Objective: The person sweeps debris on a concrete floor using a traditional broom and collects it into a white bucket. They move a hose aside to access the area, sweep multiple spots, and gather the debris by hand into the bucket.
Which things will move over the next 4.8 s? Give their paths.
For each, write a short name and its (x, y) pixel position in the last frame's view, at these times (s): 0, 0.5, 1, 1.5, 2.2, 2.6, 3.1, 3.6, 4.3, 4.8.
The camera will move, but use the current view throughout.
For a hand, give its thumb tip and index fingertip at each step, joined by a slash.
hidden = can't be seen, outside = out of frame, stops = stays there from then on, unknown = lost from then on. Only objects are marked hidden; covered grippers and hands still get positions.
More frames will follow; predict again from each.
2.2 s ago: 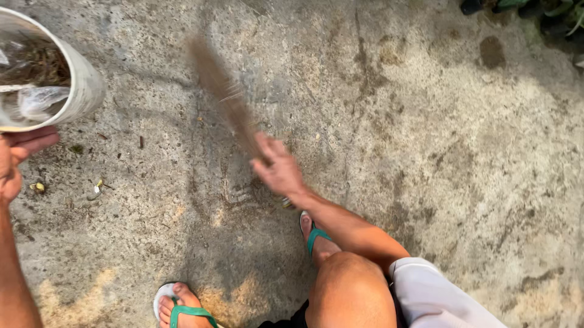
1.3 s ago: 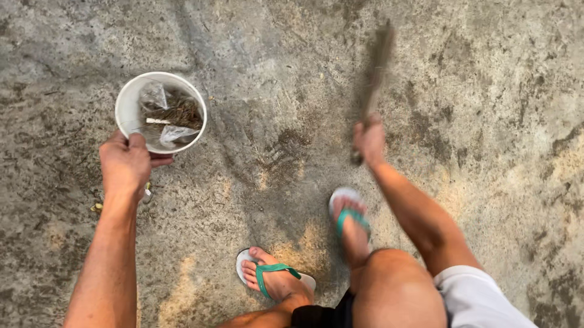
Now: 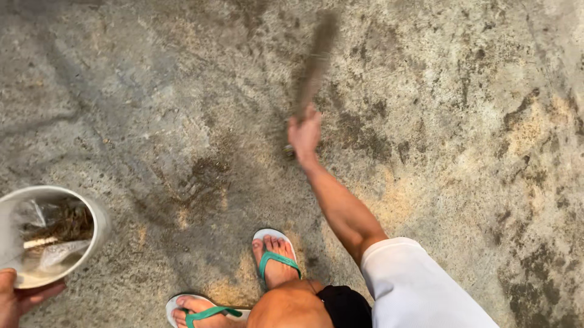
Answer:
small white plastic bucket: (47, 236) (57, 246) (64, 245) (48, 326) (27, 317) outside outside outside outside outside
stick broom: (310, 84) (284, 80) (168, 146) (151, 224) (260, 199) (150, 252) (119, 252) (153, 275) outside outside
left hand: (14, 263)/(39, 259) (20, 281)/(39, 269) (30, 276)/(52, 268) outside outside outside outside outside outside outside
right hand: (289, 114)/(307, 98) (278, 116)/(292, 97) (211, 187)/(212, 160) (209, 259)/(196, 232) (250, 224)/(256, 214) (173, 303)/(176, 277) (131, 294)/(138, 268) (144, 316)/(151, 299) outside outside

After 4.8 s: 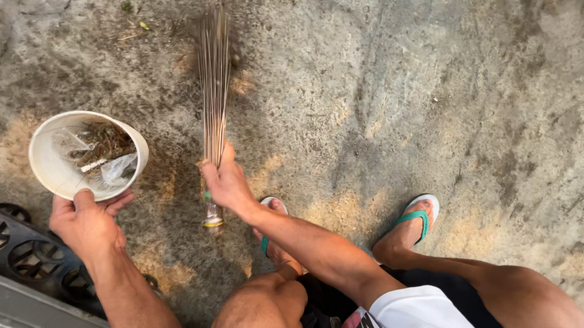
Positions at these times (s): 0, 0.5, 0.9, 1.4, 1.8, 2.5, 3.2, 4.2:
small white plastic bucket: (88, 156) (98, 155) (103, 141) (126, 66) (179, 67) (155, 88) (49, 82) outside
stick broom: (214, 117) (397, 114) (398, 57) outside outside outside outside outside
left hand: (83, 190)/(84, 171) (97, 190)/(96, 167) (96, 171)/(101, 153) (117, 107)/(120, 90) (157, 96)/(162, 86) (143, 120)/(144, 113) (44, 115)/(43, 101) outside
right hand: (211, 167)/(221, 147) (376, 129)/(381, 129) (372, 89)/(391, 84) (419, 46)/(433, 21) (485, 10)/outside outside outside outside

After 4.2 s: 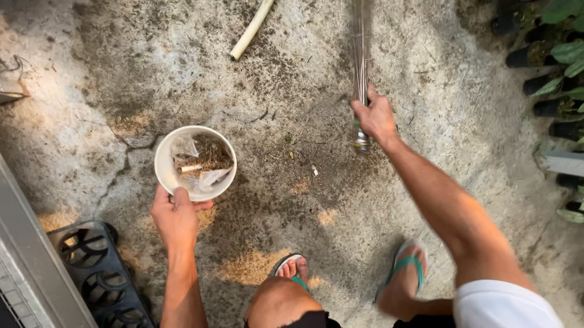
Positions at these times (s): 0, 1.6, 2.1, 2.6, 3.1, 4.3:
small white plastic bucket: (195, 164) hidden (172, 327) outside (188, 267) (215, 263)
stick broom: (361, 59) (322, 209) (298, 246) (318, 212) (332, 162) (305, 151)
pale yellow hose: (253, 27) (253, 27) (253, 27) (253, 27) (253, 27) outside
right hand: (357, 105)/(363, 86) (343, 170)/(330, 178) (315, 210)/(299, 197) (332, 169)/(319, 163) (360, 132)/(340, 133) (277, 18)/(284, 20)

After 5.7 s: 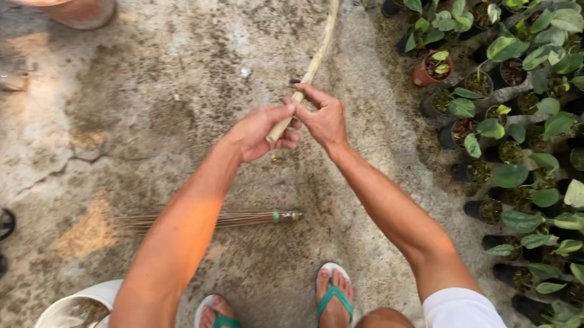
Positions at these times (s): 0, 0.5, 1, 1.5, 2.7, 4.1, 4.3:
stick broom: (222, 219) (222, 219) (222, 219) (222, 219) (220, 219) (251, 50) (298, 95)
pale yellow hose: (318, 56) (339, 46) (359, 55) (385, 56) (392, 50) stops
left hand: (289, 105)/(298, 113) (333, 142)/(327, 138) (373, 49)/(364, 58) (392, 55)/(386, 55) (252, 215)/(258, 196) (185, 126)/(169, 101) (140, 140)/(121, 116)
right hand: (290, 100)/(297, 82) (325, 112)/(336, 84) (407, 111)/(399, 88) (408, 125)/(412, 101) (345, 132)/(345, 116) (252, 73)/(265, 77) (272, 110)/(284, 117)

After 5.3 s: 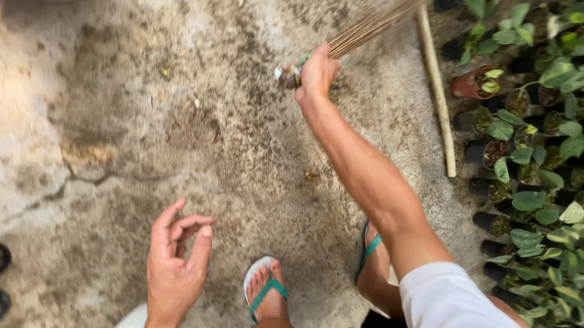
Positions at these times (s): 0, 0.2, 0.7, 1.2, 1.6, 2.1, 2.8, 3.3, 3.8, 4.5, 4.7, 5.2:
small white plastic bucket: (134, 318) (134, 318) outside outside outside outside outside outside (102, 297) (160, 207) (179, 181) (188, 172)
stick broom: (351, 38) (311, 22) (371, 228) (353, 79) (306, 222) (293, 167) (338, 265) (300, 189) (266, 146) (171, 87) (168, 57) (229, 57)
left hand: (204, 230)/(179, 201) (192, 247)/(159, 225) outside outside outside outside outside outside outside (128, 238)/(114, 225) (135, 212)/(120, 196) (151, 187)/(127, 179)
right hand: (318, 32)/(316, 39) (312, 24)/(312, 31) (397, 190)/(379, 181) (366, 81)/(366, 73) (343, 173)/(326, 180) (349, 155)/(351, 160) (375, 196)/(358, 202) (345, 154)/(329, 149) (319, 128)/(299, 118) (253, 86)/(238, 72) (264, 68)/(251, 50) (299, 50)/(282, 30)

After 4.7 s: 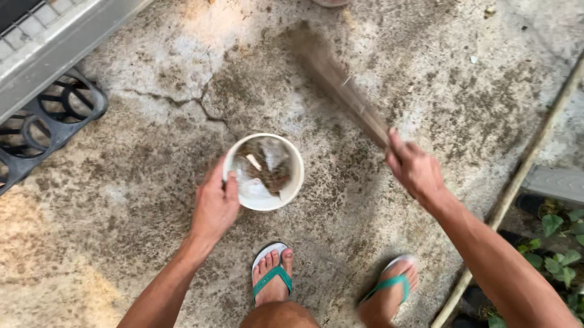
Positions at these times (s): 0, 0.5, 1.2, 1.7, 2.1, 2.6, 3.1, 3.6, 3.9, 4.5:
stick broom: (351, 100) (370, 129) (441, 107) (443, 105) (327, 94) (396, 32) (387, 32) (367, 51) (394, 21) (458, 19)
worn orange pail with white strainer: (331, 3) (331, 3) outside (308, 2) (226, 46) (195, 53) (197, 57) (195, 61) (197, 61) (233, 32)
left hand: (231, 174)/(229, 152) (255, 166)/(240, 143) outside (295, 25)/(282, 18) (215, 103)/(214, 96) (202, 113)/(185, 102) (199, 117)/(185, 105) (195, 121)/(182, 110) (193, 118)/(183, 104) (221, 80)/(209, 71)
right hand: (388, 151)/(389, 131) (414, 155)/(414, 134) (447, 158)/(456, 143) (450, 158)/(456, 141) (367, 115)/(357, 95) (401, 74)/(394, 66) (398, 81)/(391, 79) (392, 94)/(384, 82) (411, 59)/(408, 54) (466, 59)/(460, 54)

